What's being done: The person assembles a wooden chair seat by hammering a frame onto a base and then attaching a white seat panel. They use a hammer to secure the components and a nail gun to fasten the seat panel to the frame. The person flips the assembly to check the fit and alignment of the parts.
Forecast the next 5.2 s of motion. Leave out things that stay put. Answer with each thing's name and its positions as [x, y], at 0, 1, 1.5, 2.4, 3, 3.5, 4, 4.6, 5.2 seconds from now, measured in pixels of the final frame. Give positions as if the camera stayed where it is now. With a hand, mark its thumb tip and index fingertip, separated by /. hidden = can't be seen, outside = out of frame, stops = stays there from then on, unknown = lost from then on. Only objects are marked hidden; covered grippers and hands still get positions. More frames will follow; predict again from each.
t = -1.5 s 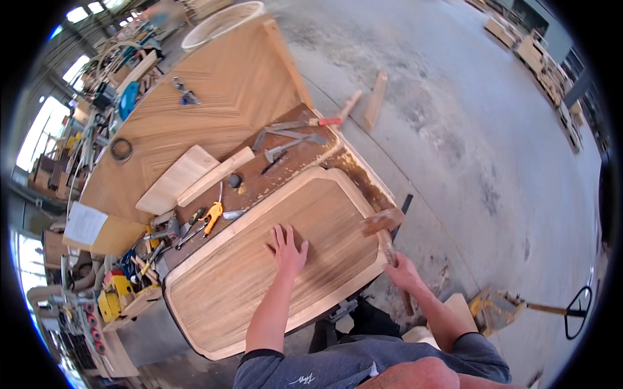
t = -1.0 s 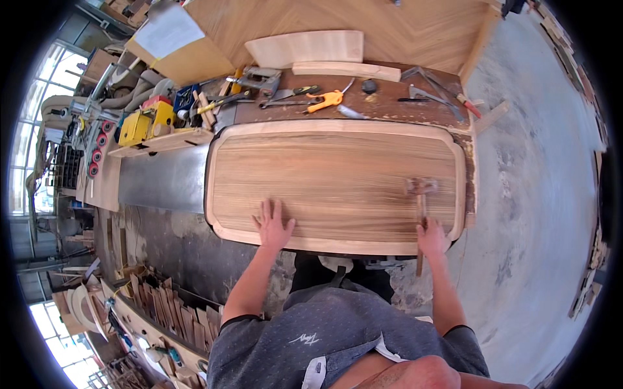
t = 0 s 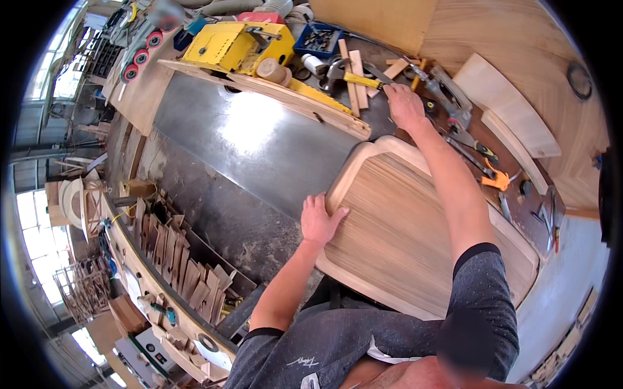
claw hammer with yellow and black handle: [370, 83] [354, 146] [348, 154] [349, 152] [349, 154] [349, 157] [350, 157] [245, 119] [239, 127]
left hand: [346, 209]/[322, 193] [302, 115]/[273, 102] unknown
right hand: [392, 97]/[387, 89] [370, 165]/[376, 158] [364, 166]/[371, 159] [363, 167]/[370, 162] [362, 164]/[368, 157] [362, 169]/[369, 163] [364, 170]/[372, 166] [262, 124]/[270, 118] [258, 135]/[269, 128]

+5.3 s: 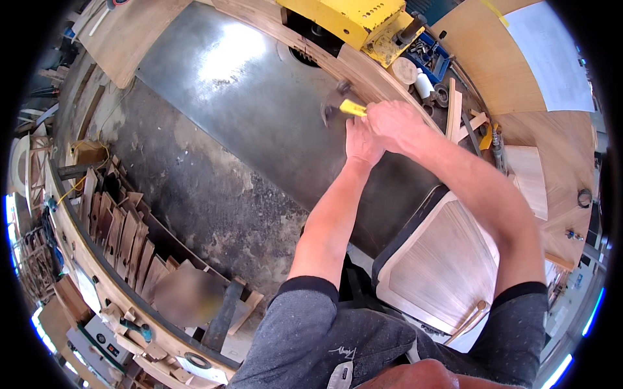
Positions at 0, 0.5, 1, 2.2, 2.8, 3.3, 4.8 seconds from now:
wooden mallet: [469, 320] [469, 320] [469, 320] [469, 320] [475, 325] [484, 289] [517, 220]
claw hammer with yellow and black handle: [356, 110] [448, 176] [479, 155] [479, 142] stops
left hand: [381, 126]/[376, 114] [372, 127]/[354, 105] [360, 120]/[345, 99] [395, 192]/[389, 171] [425, 323]/[429, 316] [470, 309]/[469, 302] [422, 328]/[424, 316]
right hand: [369, 122]/[379, 119] [454, 190]/[454, 186] [479, 167]/[481, 163] [407, 337]/[404, 334] [442, 332]/[440, 332] [457, 326]/[460, 317] [416, 336]/[412, 334]

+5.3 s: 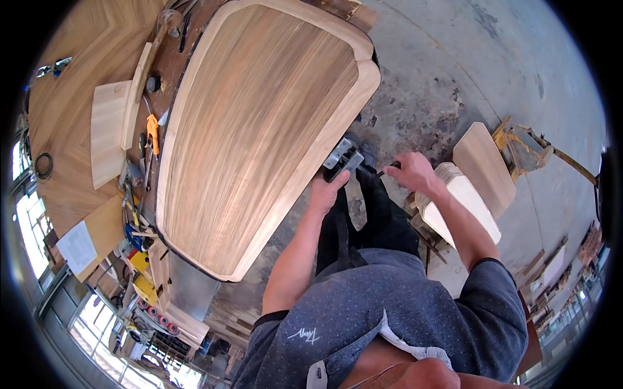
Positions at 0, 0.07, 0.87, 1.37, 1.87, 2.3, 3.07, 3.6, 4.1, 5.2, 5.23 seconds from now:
black strap clamp with metal crank: [343, 159] [344, 157] [348, 159] [346, 157] [345, 159] [360, 160] [344, 170] [322, 203] [420, 36] [166, 3] [166, 4]
left hand: [348, 173]/[337, 160] [350, 172]/[339, 158] [350, 175]/[343, 159] [352, 175]/[346, 163] [349, 176]/[350, 172] [367, 174]/[365, 175] [254, 259]/[255, 257] [191, 263]/[195, 262] [82, 178]/[81, 179] [297, 240]/[307, 241] [295, 239]/[307, 238]
right hand: [385, 172]/[397, 172] [381, 183]/[393, 184] [389, 173]/[391, 176] [402, 175]/[405, 176] [379, 222]/[388, 221] [373, 144]/[377, 138] [349, 133]/[347, 129] [366, 120]/[365, 119] outside/[463, 8] outside outside

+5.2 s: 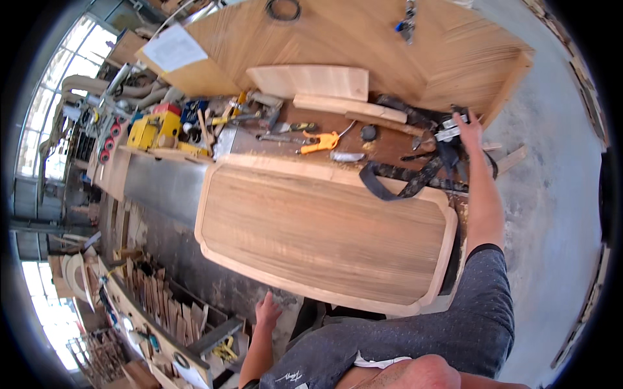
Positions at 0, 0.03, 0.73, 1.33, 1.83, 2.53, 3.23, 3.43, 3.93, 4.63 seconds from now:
wooden mallet: [399, 126] [399, 126] [396, 117] [396, 120] hidden hidden hidden [255, 115] hidden hidden
claw hammer with yellow and black handle: [227, 120] [227, 120] [227, 120] [227, 120] [227, 120] [227, 120] [211, 111] [168, 77] [460, 307] [432, 213]
wooden panel with rounded frame and white underside: [323, 233] [323, 233] [318, 227] [311, 232] [303, 236] [250, 182] [263, 167] [257, 154] [332, 154] [338, 152]
long curved wooden frame rail: [302, 288] [302, 288] [295, 281] [294, 285] [281, 286] [232, 206] [236, 170] [220, 148] [302, 123] [355, 126]
left hand: [270, 291]/[267, 294] [270, 289]/[270, 292] [277, 270]/[284, 267] [280, 269]/[284, 268] [253, 276]/[262, 267] [237, 235]/[233, 215] [238, 204]/[236, 183] [232, 171]/[228, 147] [286, 149]/[280, 121] [296, 140]/[290, 113]
right hand: [455, 114]/[468, 109] [457, 114]/[469, 109] [401, 115]/[406, 115] [412, 110]/[413, 114] [357, 140]/[360, 130] [277, 118]/[272, 107] [236, 107]/[243, 107] [205, 77]/[212, 77] [512, 234]/[475, 214] [447, 189]/[434, 198]

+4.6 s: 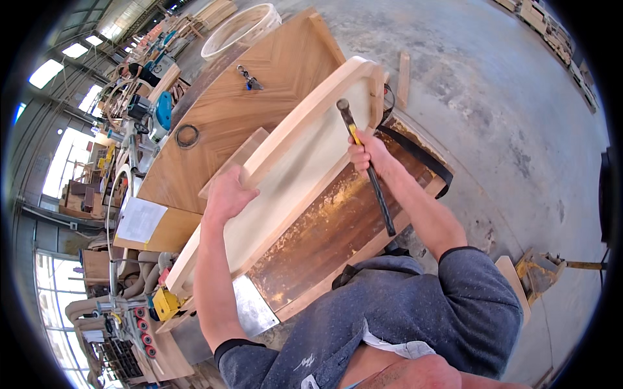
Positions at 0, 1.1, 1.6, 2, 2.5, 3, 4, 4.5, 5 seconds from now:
claw hammer with yellow and black handle: [359, 148] [356, 160] [339, 200] [268, 246] [284, 237] [380, 156] [379, 147] [384, 148] [389, 145]
wooden panel with rounded frame and white underside: [287, 185] [294, 186] [282, 199] [274, 205] [287, 193] [290, 196] [291, 188] [292, 194] [298, 200]
long curved wooden frame rail: [268, 152] [270, 161] [262, 174] [246, 173] [268, 171] [271, 164] [273, 160] [271, 169] [270, 153]
left hand: [254, 192]/[238, 182] [253, 196]/[237, 188] [260, 191]/[246, 178] [246, 202]/[236, 194] [246, 206]/[234, 199] [237, 212]/[222, 203] [225, 211]/[213, 203] [224, 210]/[212, 199] [210, 207]/[199, 192]
right hand: [353, 130]/[352, 141] [353, 141]/[350, 155] [326, 183]/[328, 197] [243, 240]/[248, 250] [271, 227]/[280, 239] [375, 129]/[371, 142] [375, 125]/[374, 139] [382, 123]/[378, 138] [386, 122]/[383, 137]

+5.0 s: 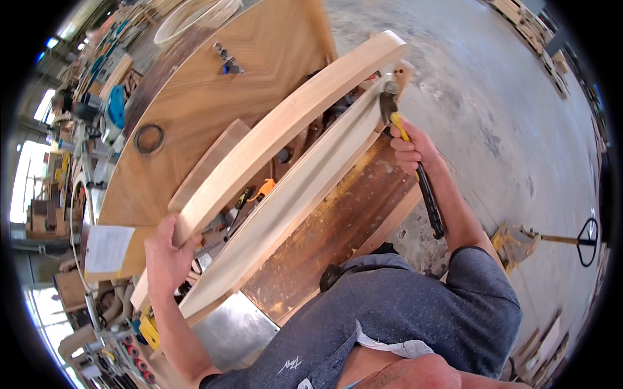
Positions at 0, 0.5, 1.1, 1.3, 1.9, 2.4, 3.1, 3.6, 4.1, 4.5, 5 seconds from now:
claw hammer with yellow and black handle: [408, 144] [411, 185] [404, 166] [410, 137] [381, 208] [333, 282] [367, 241] [367, 210] [324, 219] [330, 208] [358, 184]
wooden panel with rounded frame and white underside: [297, 199] [297, 199] [317, 180] [311, 179] [259, 241] [242, 250] [263, 233] [284, 200] [280, 206] [288, 195] [291, 185]
long curved wooden frame rail: [253, 148] [230, 163] [239, 165] stops
left hand: [200, 234]/[183, 216] [211, 193]/[202, 184] [263, 243]/[257, 206] [256, 229]/[247, 221] [211, 270]/[179, 266] [159, 312]/[162, 308] [175, 310]/[154, 311] [264, 215]/[250, 209] [266, 205]/[255, 189] [254, 211]/[239, 200] [245, 213]/[227, 211]
right hand: [404, 118]/[401, 135] [405, 162]/[402, 175] [398, 167]/[401, 160] [405, 143]/[407, 134] [380, 210]/[378, 203] [254, 226]/[230, 209] [326, 227]/[319, 217] [373, 215]/[375, 207] [327, 224]/[327, 218] [332, 215]/[332, 209] [360, 190]/[363, 189]

